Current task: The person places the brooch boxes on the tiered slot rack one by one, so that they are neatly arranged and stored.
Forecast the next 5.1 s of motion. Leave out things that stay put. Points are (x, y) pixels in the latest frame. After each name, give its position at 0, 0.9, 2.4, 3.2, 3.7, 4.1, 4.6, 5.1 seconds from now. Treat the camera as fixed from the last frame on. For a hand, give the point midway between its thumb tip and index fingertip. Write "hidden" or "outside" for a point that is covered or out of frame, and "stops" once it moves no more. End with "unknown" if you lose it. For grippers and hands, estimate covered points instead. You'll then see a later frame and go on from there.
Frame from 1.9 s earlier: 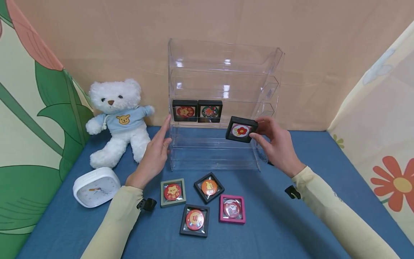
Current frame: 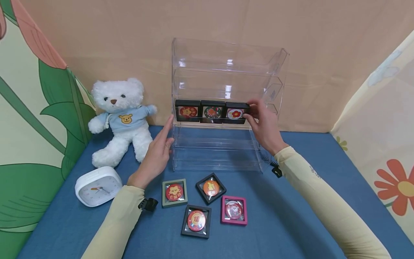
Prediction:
right hand: (242, 110) (248, 109) (242, 188) (239, 210) (238, 211) (238, 212) (240, 212) (242, 208)

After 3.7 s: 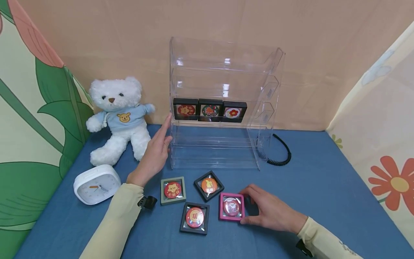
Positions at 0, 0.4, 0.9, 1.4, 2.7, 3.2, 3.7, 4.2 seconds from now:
pink brooch box: (232, 206) (232, 207) (233, 209) (234, 210) (248, 185) (255, 170) (260, 150) (262, 137)
right hand: (235, 208) (236, 208) (237, 209) (239, 205) (256, 181) (264, 166) (270, 149) (273, 135)

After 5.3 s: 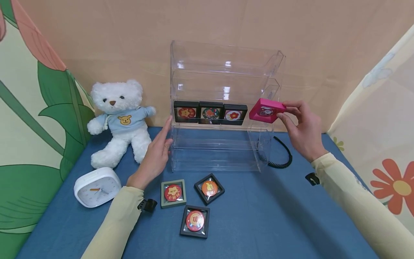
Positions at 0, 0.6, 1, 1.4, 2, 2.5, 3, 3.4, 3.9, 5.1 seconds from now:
pink brooch box: (267, 111) (265, 103) (264, 102) (262, 104) (260, 109) (258, 112) stops
right hand: (279, 109) (277, 99) (274, 99) (271, 101) (268, 106) (265, 108) (264, 110) (263, 112) (271, 117) (237, 176)

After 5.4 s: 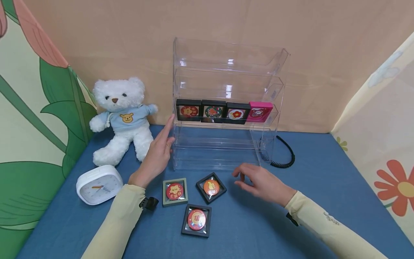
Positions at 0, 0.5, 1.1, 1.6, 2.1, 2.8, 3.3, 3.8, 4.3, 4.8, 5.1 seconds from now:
black box with orange brooch: (212, 187) (212, 187) (211, 187) (211, 187) (214, 189) (220, 191) (225, 192) (227, 185) (228, 178) (226, 172) (223, 169)
right hand: (231, 181) (223, 184) (214, 182) (213, 182) (216, 185) (223, 187) (229, 186) (233, 180) (235, 175) (234, 171) (231, 168)

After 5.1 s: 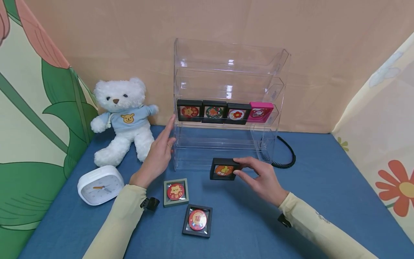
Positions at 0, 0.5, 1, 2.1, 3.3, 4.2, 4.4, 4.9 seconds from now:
black box with orange brooch: (224, 169) (219, 162) (214, 152) (207, 135) (193, 136) (189, 136) stops
right hand: (232, 168) (226, 161) (222, 150) (214, 134) (197, 133) (193, 133) (193, 133) (198, 132)

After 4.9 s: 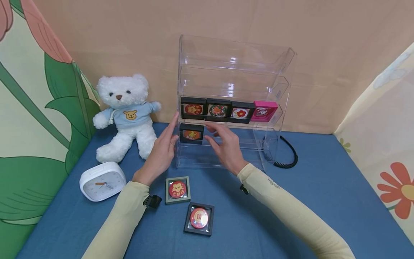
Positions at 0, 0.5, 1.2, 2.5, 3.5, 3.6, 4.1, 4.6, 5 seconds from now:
right hand: (202, 130) (204, 140) (202, 171) (209, 214) (205, 221) (205, 221) (207, 219) (210, 220) (210, 219)

